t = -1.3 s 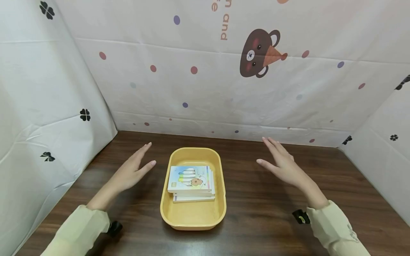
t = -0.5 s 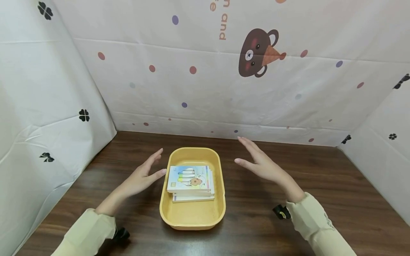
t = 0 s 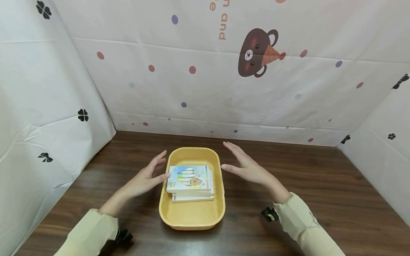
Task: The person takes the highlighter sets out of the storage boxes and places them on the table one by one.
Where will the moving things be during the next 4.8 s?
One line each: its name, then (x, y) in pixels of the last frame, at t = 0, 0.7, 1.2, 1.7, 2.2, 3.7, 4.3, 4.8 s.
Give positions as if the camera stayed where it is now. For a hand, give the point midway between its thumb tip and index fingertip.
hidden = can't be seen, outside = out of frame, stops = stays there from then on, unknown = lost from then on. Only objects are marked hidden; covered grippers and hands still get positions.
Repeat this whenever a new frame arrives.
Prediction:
highlighter box with cartoon print: (188, 178) (188, 178) (188, 178) (188, 178) (188, 178) (200, 175) (206, 172) (211, 170)
left hand: (168, 163) (173, 167) (174, 169) unknown
right hand: (225, 155) (211, 165) (205, 172) (204, 177) (204, 179) (216, 175) (221, 173) (227, 172)

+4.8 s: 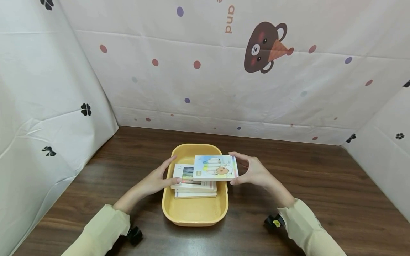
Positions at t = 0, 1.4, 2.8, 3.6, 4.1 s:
highlighter box with cartoon print: (215, 167) (232, 164) (248, 160) stops
right hand: (231, 169) (248, 166) (265, 162) stops

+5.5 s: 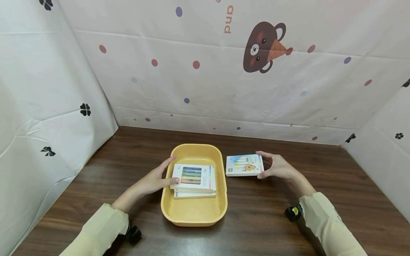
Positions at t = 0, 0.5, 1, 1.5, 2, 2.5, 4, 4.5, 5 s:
right hand: (260, 165) (259, 167) (259, 169) (259, 169) (259, 170) (259, 170) (251, 157) (246, 156) (241, 157)

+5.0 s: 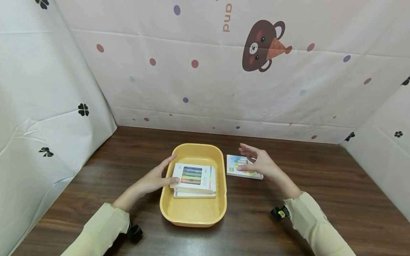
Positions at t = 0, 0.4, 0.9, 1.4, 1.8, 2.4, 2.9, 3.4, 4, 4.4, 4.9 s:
right hand: (241, 157) (236, 159) (231, 161) (227, 162) (224, 163) (220, 167) (218, 169) (215, 171) (212, 173) (210, 175) (209, 177)

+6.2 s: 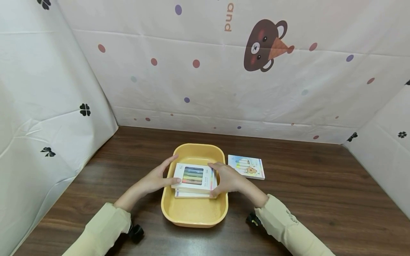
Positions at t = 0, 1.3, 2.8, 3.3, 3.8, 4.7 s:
white highlighter box with window: (193, 176) (196, 175) (205, 173) (209, 171) (213, 171) (219, 171)
right hand: (209, 181) (213, 178) (222, 176) (225, 175) (230, 174) (237, 174)

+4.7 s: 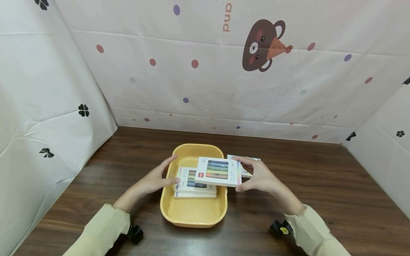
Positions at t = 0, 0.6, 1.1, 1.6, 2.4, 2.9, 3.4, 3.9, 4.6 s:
white highlighter box with window: (218, 171) (224, 171) (229, 170) (232, 171) (238, 171) (242, 172) (248, 173) (254, 173) (259, 174)
right hand: (236, 174) (242, 174) (247, 174) (250, 175) (257, 176) (261, 176) (267, 177) (273, 177) (278, 178)

